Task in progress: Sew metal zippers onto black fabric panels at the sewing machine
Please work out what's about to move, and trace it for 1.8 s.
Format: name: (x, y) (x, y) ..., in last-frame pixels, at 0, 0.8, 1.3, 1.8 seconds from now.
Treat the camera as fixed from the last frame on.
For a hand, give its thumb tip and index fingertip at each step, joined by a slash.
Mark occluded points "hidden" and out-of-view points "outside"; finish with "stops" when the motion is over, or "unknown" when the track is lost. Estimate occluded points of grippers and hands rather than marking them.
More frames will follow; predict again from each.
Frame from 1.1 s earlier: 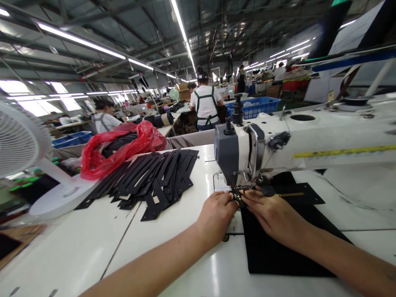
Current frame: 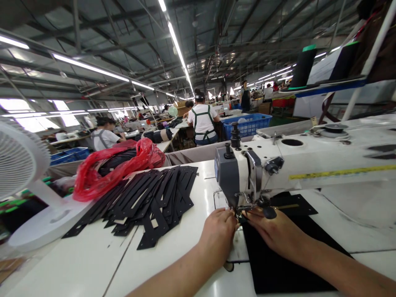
black fabric panel with gold zipper: (288, 243) (294, 235) outside outside
left hand: (240, 221)/(239, 225) (237, 229)/(242, 228) outside/(269, 283) outside
right hand: (253, 219)/(242, 220) (255, 227)/(248, 212) unknown

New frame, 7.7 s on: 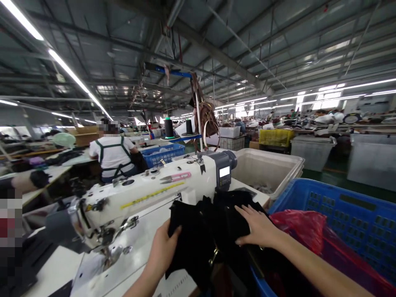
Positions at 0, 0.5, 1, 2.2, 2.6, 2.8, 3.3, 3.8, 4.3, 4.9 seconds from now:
stack of black zippered panels: (226, 235) (202, 225) (242, 221) (177, 220) stops
black fabric panel with gold zipper: hidden hidden hidden (185, 227) (124, 279) (121, 278) (112, 289) outside (128, 294) outside
left hand: (182, 221)/(182, 217) (145, 234)/(135, 229) (216, 211)/(208, 198) (134, 288)/(147, 261) outside/(115, 289) outside/(117, 292) (102, 286)/(122, 277) outside/(83, 293) outside outside
right hand: (239, 243)/(236, 205) (237, 233)/(238, 202) (250, 263)/(247, 249) (189, 180)/(198, 180) (143, 209)/(158, 211) (135, 215)/(151, 218) (121, 224)/(128, 224) (138, 252)/(148, 240) (136, 237)/(145, 244) (101, 260)/(99, 263)

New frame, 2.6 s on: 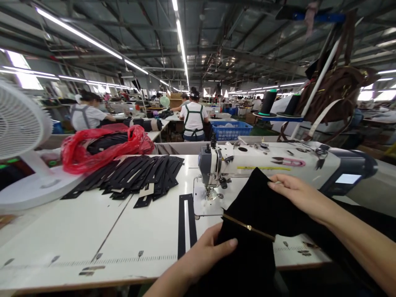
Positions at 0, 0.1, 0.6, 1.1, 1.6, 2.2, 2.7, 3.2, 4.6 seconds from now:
black fabric panel with gold zipper: (254, 227) (251, 225) (259, 231) (251, 239) (258, 239) (237, 233) (244, 228) (239, 226) (242, 233)
black slotted zipper trim strip: (187, 225) (187, 225) (187, 225) (187, 225) (187, 225) (187, 225) (187, 225) (187, 225) (189, 247)
left hand: (238, 242)/(242, 227) (234, 231)/(237, 228) (242, 222)/(243, 222) (235, 233)/(237, 219) (232, 249)/(235, 253) (226, 271)/(223, 241) (226, 260)/(221, 205) (233, 256)/(221, 202) (174, 290)/(190, 237)
right hand: (266, 183)/(271, 189) (267, 186)/(269, 193) (283, 193)/(273, 193) (273, 217)/(265, 210) (264, 203)/(266, 211) (217, 198)/(212, 198) (248, 200)/(253, 202) (225, 213)/(218, 201) (224, 222)/(219, 207)

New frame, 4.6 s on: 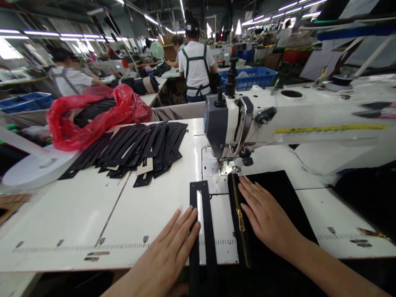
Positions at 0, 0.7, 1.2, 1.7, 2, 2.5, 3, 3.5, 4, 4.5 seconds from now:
black fabric panel with gold zipper: (272, 219) (264, 214) (265, 207) (266, 208) (264, 212) (266, 213) (262, 206) (258, 194) (255, 185) (257, 186)
black slotted zipper trim strip: (202, 231) (217, 224) (233, 212) (235, 207) (235, 211) (235, 214) (233, 206) (231, 199) (230, 192) (229, 193)
left hand: (190, 271)/(202, 223) (210, 198)/(221, 186) (222, 192)/(228, 184) (219, 195)/(232, 184) (218, 195)/(232, 183) (220, 194)/(230, 187) (227, 195)/(231, 186) (225, 182)/(228, 177) stops
right hand: (245, 203)/(238, 184) (238, 201)/(230, 184) (240, 202)/(228, 182) (239, 206)/(227, 182) (234, 206)/(226, 184) (240, 200)/(230, 183) (243, 202)/(229, 183) (241, 190)/(226, 172) stops

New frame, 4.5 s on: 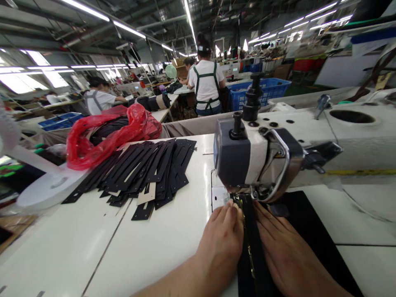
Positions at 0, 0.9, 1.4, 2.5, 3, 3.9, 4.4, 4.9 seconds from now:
black fabric panel with gold zipper: (291, 239) (291, 241) (295, 246) (284, 223) (285, 224) (286, 227) (282, 214) (282, 202)
black slotted zipper trim strip: (250, 247) (251, 254) (251, 251) (249, 220) (248, 224) (246, 222) (246, 214) (245, 205)
left hand: (242, 224)/(246, 214) (240, 226)/(246, 219) (242, 239)/(248, 231) (235, 223)/(245, 209) (239, 224)/(244, 214) (239, 241)/(244, 232) (239, 225)/(243, 218) (236, 214)/(242, 211)
right hand: (263, 237)/(241, 210) (263, 247)/(243, 226) (269, 254)/(248, 223) (250, 216)/(242, 208) (254, 203)/(250, 205) (271, 251)/(247, 232) (265, 228)/(245, 219) (260, 208)/(245, 208)

